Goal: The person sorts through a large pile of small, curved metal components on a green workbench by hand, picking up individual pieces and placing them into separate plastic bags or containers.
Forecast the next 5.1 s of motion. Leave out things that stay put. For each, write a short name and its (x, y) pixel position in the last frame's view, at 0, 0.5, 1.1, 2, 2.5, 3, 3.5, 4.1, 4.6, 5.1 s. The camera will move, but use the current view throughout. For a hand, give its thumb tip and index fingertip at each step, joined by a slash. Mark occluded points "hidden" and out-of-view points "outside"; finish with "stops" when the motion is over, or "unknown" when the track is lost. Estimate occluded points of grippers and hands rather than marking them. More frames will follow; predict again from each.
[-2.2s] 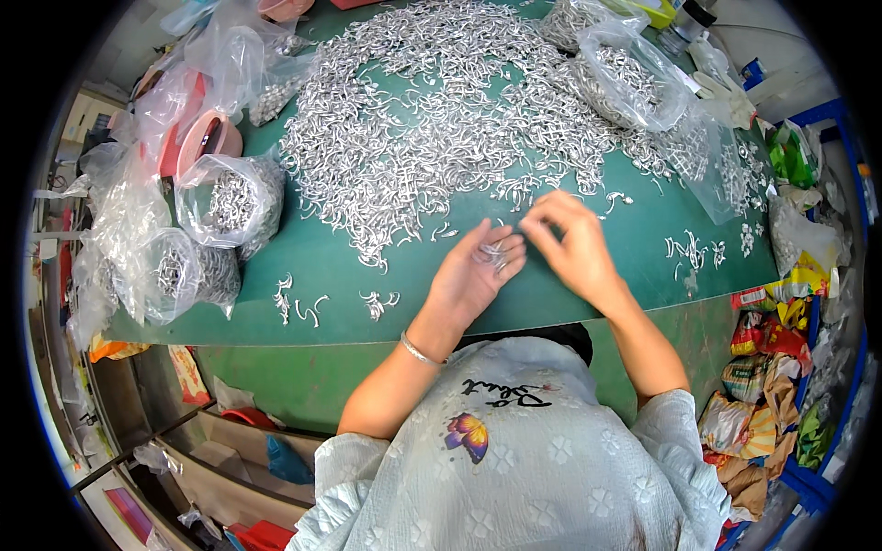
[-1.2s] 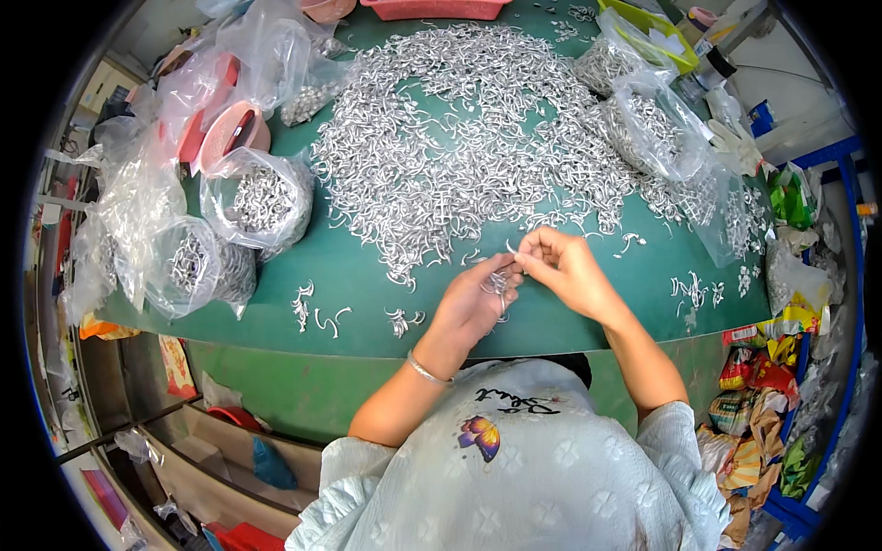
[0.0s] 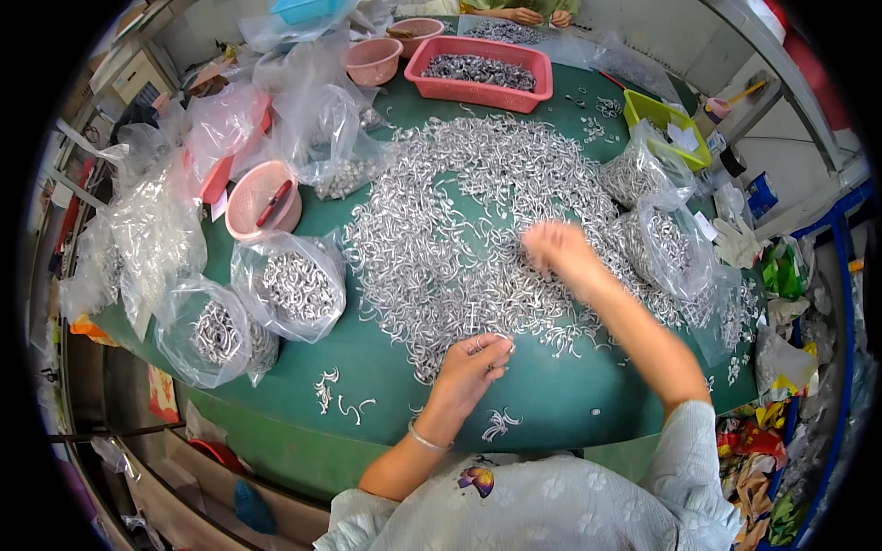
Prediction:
handful of curved silver metal pieces: (499, 424) (499, 424) (530, 404) (508, 410) (496, 409) (485, 409) (462, 434) (437, 459) hidden hidden
left hand: (507, 342)/(508, 343) (516, 360)/(519, 358) (532, 378)/(555, 377) (496, 408)/(499, 387) (464, 435)/(467, 413) (470, 414)/(512, 419) (466, 411)/(508, 415) (433, 439)/(443, 453) (207, 286)/(196, 292) (327, 445)/(327, 433)
right hand: (521, 237)/(521, 244) (526, 368)/(522, 346) (670, 391)/(676, 387) (513, 427)/(518, 397) (504, 433)/(507, 392) (490, 445)/(474, 411) (485, 451)/(467, 427) (496, 444)/(489, 441) (489, 441)/(483, 438) (382, 404)/(369, 380)

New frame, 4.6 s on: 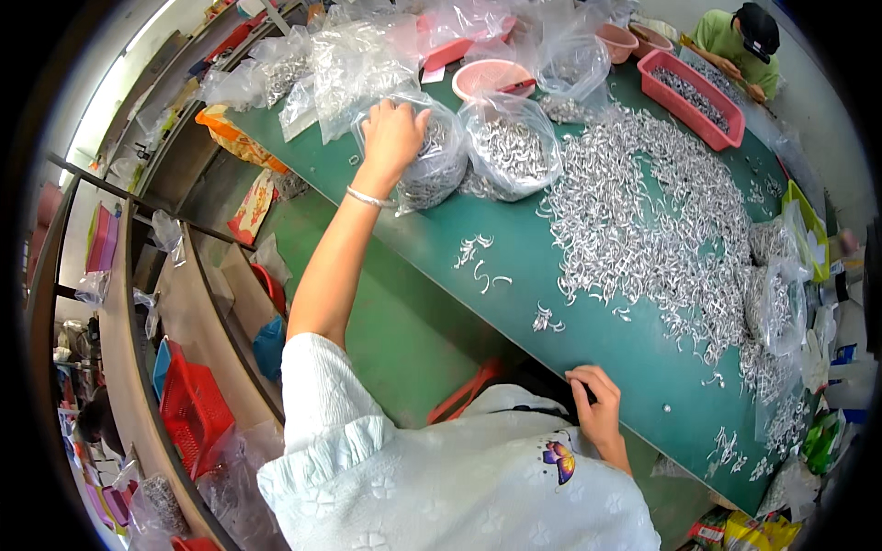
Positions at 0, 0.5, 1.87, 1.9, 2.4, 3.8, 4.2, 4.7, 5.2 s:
few long curved metal pieces: (489, 278) (492, 279) (448, 335) (438, 328) hidden hidden hidden hidden hidden
small cluster of silver metal pieces: (471, 249) (471, 249) (471, 249) (471, 249) (471, 249) (468, 265) (467, 291) (466, 326) hidden
left hand: (421, 111)/(402, 111) (430, 304)/(435, 295) (460, 305)/(463, 330) (451, 298)/(454, 327) (428, 120)/(421, 111) (483, 289)/(521, 328) (479, 303)/(501, 317) (482, 307)/(485, 326) (522, 130)/(514, 129)
right hand: (574, 382)/(572, 376) (506, 296)/(511, 268) (536, 352)/(541, 325) (546, 351)/(555, 322) (538, 349)/(551, 316) (469, 306)/(451, 276) (463, 366)/(458, 338) (524, 324)/(514, 317) (558, 341)/(554, 332)

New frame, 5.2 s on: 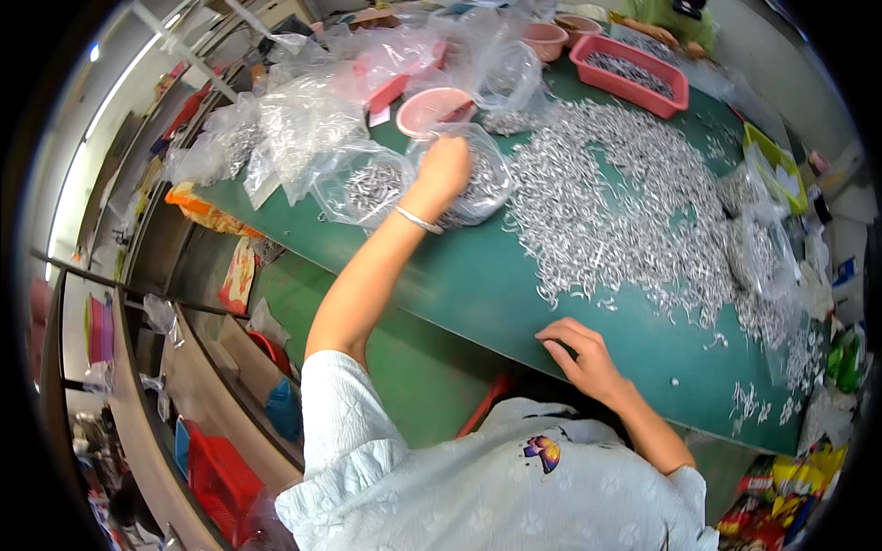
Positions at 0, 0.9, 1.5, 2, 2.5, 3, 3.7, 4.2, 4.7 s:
left hand: (464, 154)/(456, 155) (607, 300)/(616, 243) (590, 297)/(615, 281) (593, 314)/(618, 305) (590, 316)/(614, 312) (589, 313)/(613, 308) (567, 283)/(578, 272) (571, 337)/(584, 324) (577, 351)/(588, 334)
right hand: (545, 346)/(539, 338) (582, 452)/(586, 426) (675, 287)/(683, 277) (718, 283)/(721, 281) (696, 290)/(701, 288) (785, 341)/(787, 345) (679, 304)/(682, 295) (630, 334)/(632, 324) (638, 342)/(644, 329)

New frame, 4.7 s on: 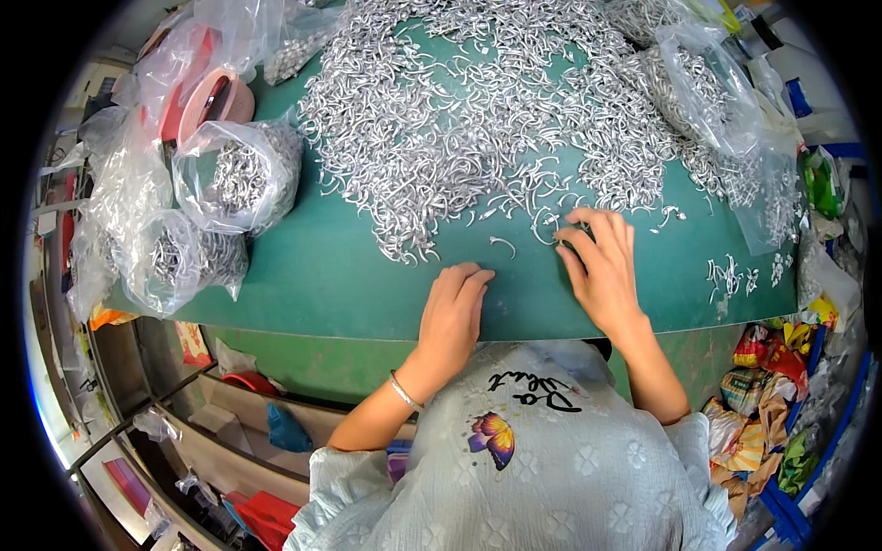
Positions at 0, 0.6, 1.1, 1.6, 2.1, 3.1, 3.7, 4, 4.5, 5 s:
small bunch of curved metal hooks: hidden hidden hidden hidden (515, 297) (505, 302) (412, 283) (358, 271) stops
left hand: (483, 290)/(487, 268) (475, 295)/(470, 282) (494, 311)/(501, 295) (499, 305)/(518, 280) (515, 316)/(512, 287) (495, 310)/(501, 290) (404, 289)/(402, 276) (364, 273)/(349, 255) (519, 302)/(522, 292) (521, 301)/(535, 280)
right hand: (560, 253)/(561, 236) (533, 271)/(535, 262) (515, 269)/(512, 251) (557, 227)/(563, 219) (529, 277)/(534, 268) (566, 224)/(569, 221) (572, 237)/(575, 235) (553, 260)/(559, 248) (543, 268)/(548, 261) (530, 213)/(541, 207)

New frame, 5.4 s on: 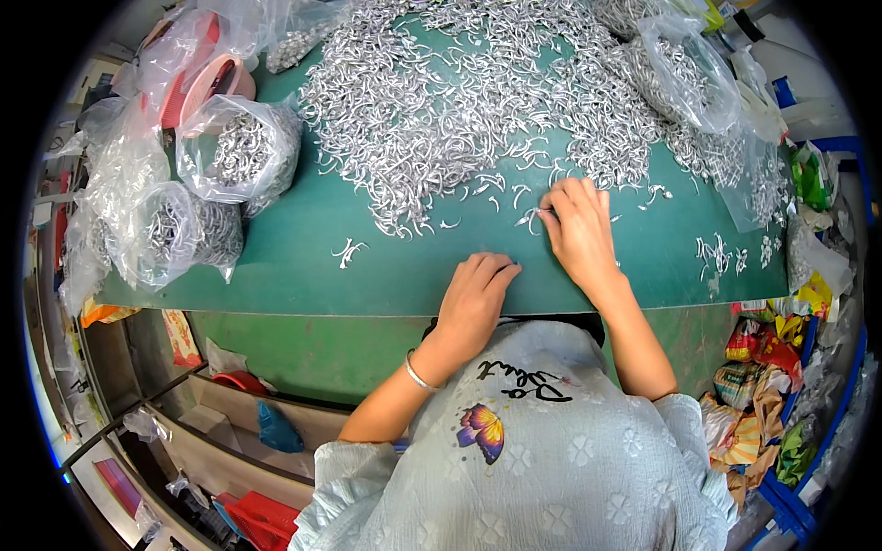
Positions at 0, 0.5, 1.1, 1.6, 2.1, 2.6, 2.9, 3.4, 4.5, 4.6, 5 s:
small bunch of thin curved metal pieces: hidden hidden (526, 271) (508, 277) (513, 279) (517, 281) (513, 279) hidden (504, 281) (504, 279) (538, 284)
left hand: (498, 287)/(516, 266) (504, 297)/(511, 287) (507, 287)/(518, 267) (352, 258)/(345, 246) (518, 292)/(529, 268) (516, 290)/(513, 273) (503, 294)/(498, 276) (396, 287)/(388, 270) (503, 343)/(510, 334) (501, 331)/(514, 332) (501, 316)/(519, 315)
right hand: (543, 210)/(548, 204) (415, 269)/(420, 258) (542, 196)/(550, 192) (517, 265)/(517, 260) (557, 237)/(562, 231) (529, 247)/(533, 244) (515, 239)/(517, 236) (417, 237)/(415, 225) (504, 300)/(500, 262) (496, 304)/(495, 272) (535, 294)/(545, 281)

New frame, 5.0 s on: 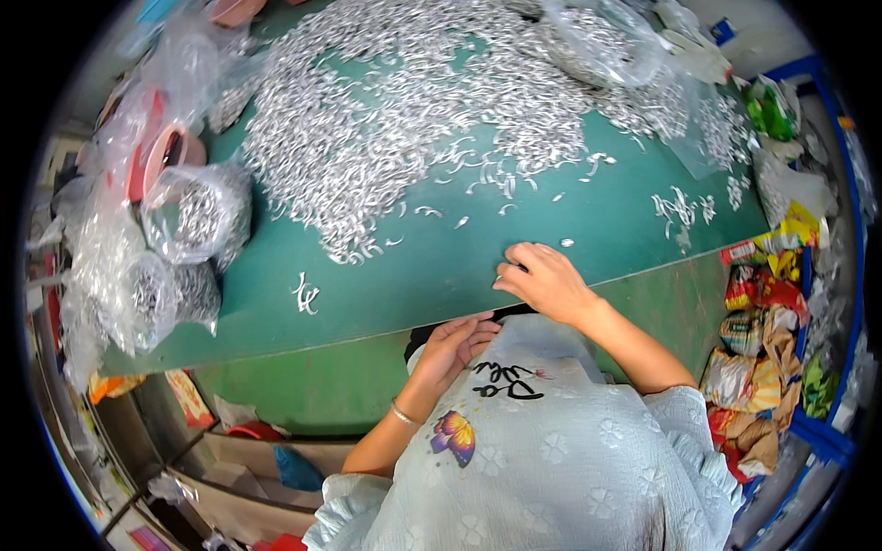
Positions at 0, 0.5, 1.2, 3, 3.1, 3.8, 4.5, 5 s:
left hand: (471, 319)/(490, 314) (476, 320)/(491, 314) (509, 308)/(516, 275) (440, 256)/(453, 226) (451, 255)/(462, 227) (453, 267)/(451, 248) (458, 269)/(449, 254) (420, 272)/(415, 266)
right hand: (498, 291)/(504, 275) (612, 230)/(625, 223) (497, 175)/(531, 134) (496, 235)/(498, 224) (494, 237)/(495, 225) (514, 212)/(513, 202) (522, 194)/(522, 183) (513, 210)/(513, 203)

